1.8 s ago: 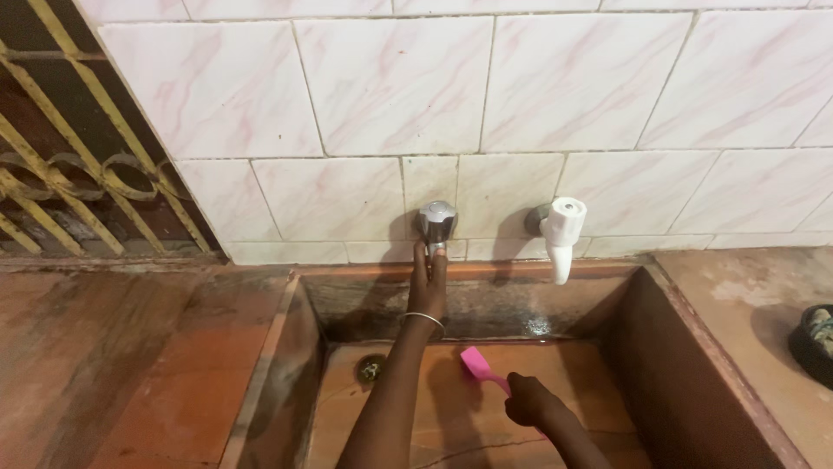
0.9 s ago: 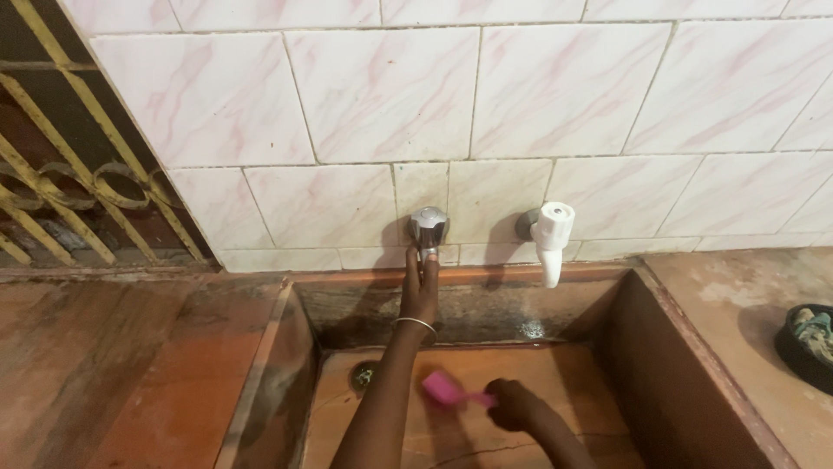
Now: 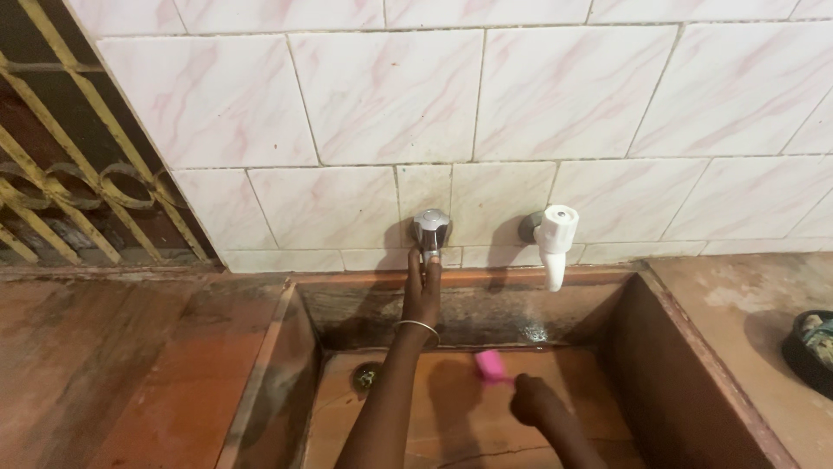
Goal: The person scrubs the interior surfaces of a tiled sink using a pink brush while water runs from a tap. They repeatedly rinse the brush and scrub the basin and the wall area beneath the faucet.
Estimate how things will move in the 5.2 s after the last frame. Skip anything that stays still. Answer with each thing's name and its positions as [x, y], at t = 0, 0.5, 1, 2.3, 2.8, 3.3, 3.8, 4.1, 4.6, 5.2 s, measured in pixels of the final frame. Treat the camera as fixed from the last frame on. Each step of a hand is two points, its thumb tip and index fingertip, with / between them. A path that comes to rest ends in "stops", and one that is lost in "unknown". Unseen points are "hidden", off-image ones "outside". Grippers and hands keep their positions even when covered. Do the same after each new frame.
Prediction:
pink scrub brush: [502, 378] [457, 385] [461, 382] [459, 383] [478, 378] [430, 436] [439, 421] [475, 391] [458, 448] [505, 391]
right hand: [519, 397]/[520, 391] [473, 417]/[476, 403] [478, 410]/[480, 399] [474, 408]/[474, 398] [488, 403]/[494, 394] [443, 449]/[435, 438] [458, 435]/[447, 418] [498, 406]/[497, 397] [494, 447]/[493, 438] [525, 417]/[524, 412]

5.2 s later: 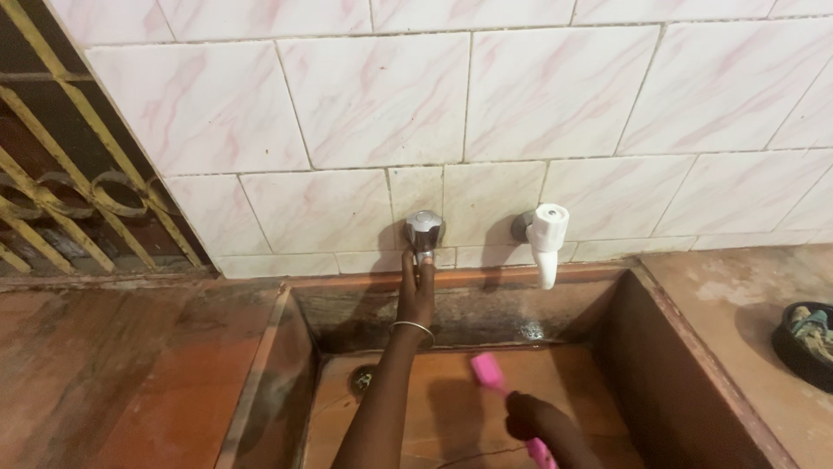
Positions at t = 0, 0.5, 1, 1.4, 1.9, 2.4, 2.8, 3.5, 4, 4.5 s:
pink scrub brush: [501, 391] [564, 375] [477, 389] [565, 370] [485, 392] [496, 407] [545, 381] [486, 399] [476, 385] [461, 395]
right hand: [522, 416]/[521, 411] [558, 394]/[555, 391] [492, 401]/[496, 399] [560, 388]/[562, 389] [512, 407]/[511, 399] [526, 425]/[522, 422] [551, 407]/[549, 404] [518, 415]/[512, 413] [494, 411]/[499, 403] [490, 410]/[490, 404]

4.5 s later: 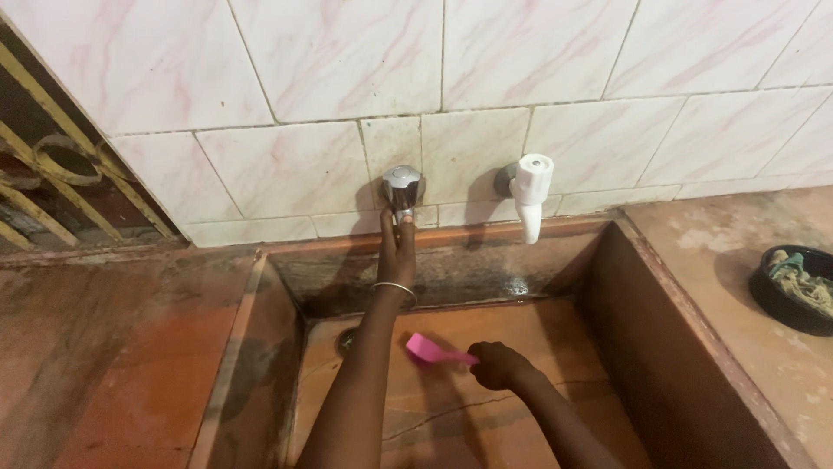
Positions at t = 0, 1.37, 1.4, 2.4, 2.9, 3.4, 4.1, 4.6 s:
pink scrub brush: [446, 356] [542, 328] [536, 327] [425, 370] [446, 346] [452, 339] [480, 332] [473, 344]
right hand: [475, 369]/[475, 363] [530, 354]/[535, 348] [527, 355]/[532, 349] [444, 392]/[442, 376] [455, 376]/[460, 366] [466, 366]/[465, 356] [489, 360]/[493, 350] [496, 354]/[495, 345]

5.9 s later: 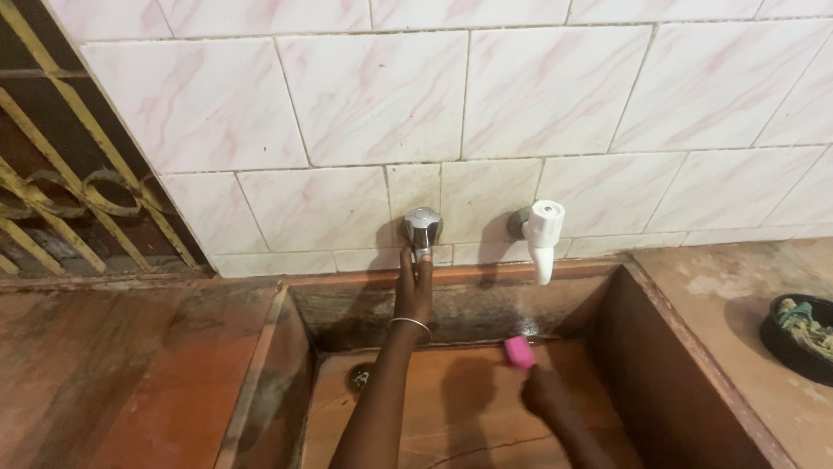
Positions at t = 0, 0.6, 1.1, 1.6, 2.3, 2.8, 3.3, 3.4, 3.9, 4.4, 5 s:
pink scrub brush: [526, 363] [452, 374] [401, 401] [385, 373] [368, 398] [365, 409] [361, 421] [361, 456] [383, 462] [408, 433] [441, 394]
left hand: [427, 257]/[413, 243] [426, 258]/[416, 246] [429, 258]/[415, 242] [426, 260]/[411, 234] [426, 260]/[413, 236] [426, 260]/[412, 233] [425, 259]/[411, 236] [424, 259]/[411, 236] [425, 259]/[412, 237] [431, 264]/[406, 231] [435, 263]/[405, 228]
right hand: [526, 382]/[531, 376] [466, 403]/[467, 390] [414, 414]/[416, 411] [399, 401]/[397, 384] [383, 404]/[374, 391] [377, 415]/[366, 401] [379, 435]/[359, 420] [386, 448]/[363, 441] [408, 442]/[385, 439] [448, 426]/[424, 420] [464, 410]/[457, 395]

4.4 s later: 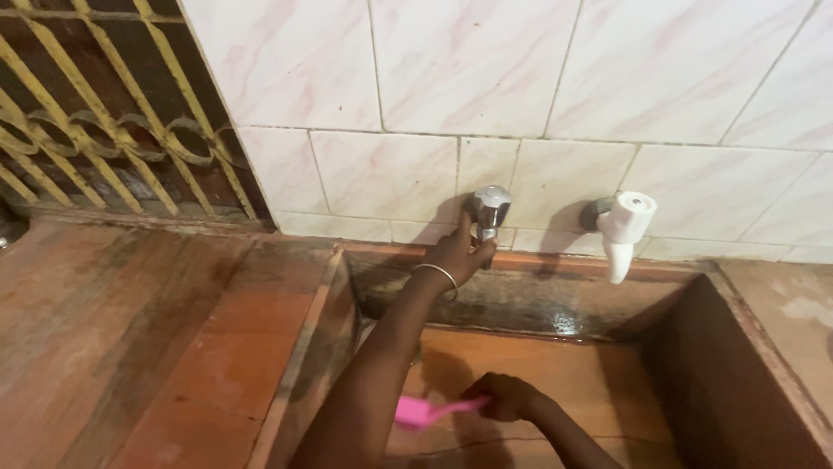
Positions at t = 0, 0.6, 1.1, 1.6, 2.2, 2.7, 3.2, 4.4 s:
pink scrub brush: [445, 409] [482, 377] [492, 375] [480, 390] [554, 366] [549, 363] [452, 395] [499, 369]
right hand: [488, 410]/[462, 399] [506, 397]/[498, 381] [508, 396]/[506, 384] [502, 405]/[496, 390] [548, 394]/[556, 384] [557, 389]/[559, 378] [468, 411]/[463, 393] [489, 386]/[497, 368]

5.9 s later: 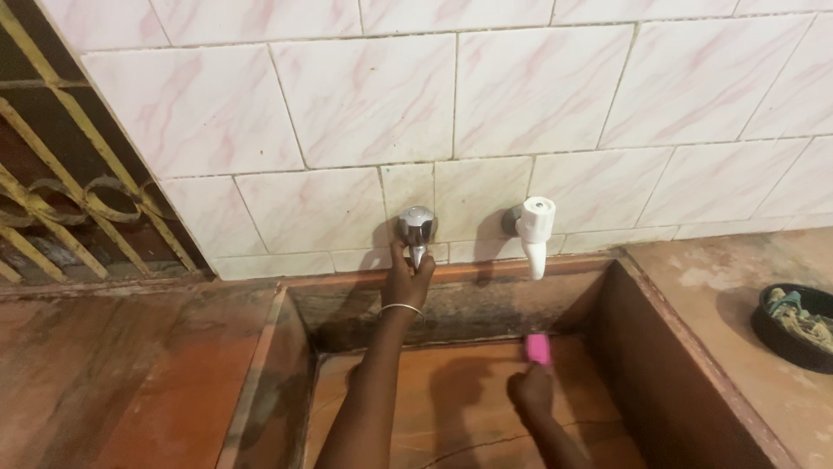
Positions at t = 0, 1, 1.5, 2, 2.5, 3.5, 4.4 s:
pink scrub brush: [540, 361] [411, 418] [416, 409] [440, 391] [465, 379] [441, 389] [449, 384]
right hand: [519, 376]/[527, 372] [420, 427]/[408, 415] [434, 414]/[428, 399] [456, 400]/[458, 393] [477, 385]/[487, 386] [459, 399]/[463, 391] [468, 402]/[475, 394]

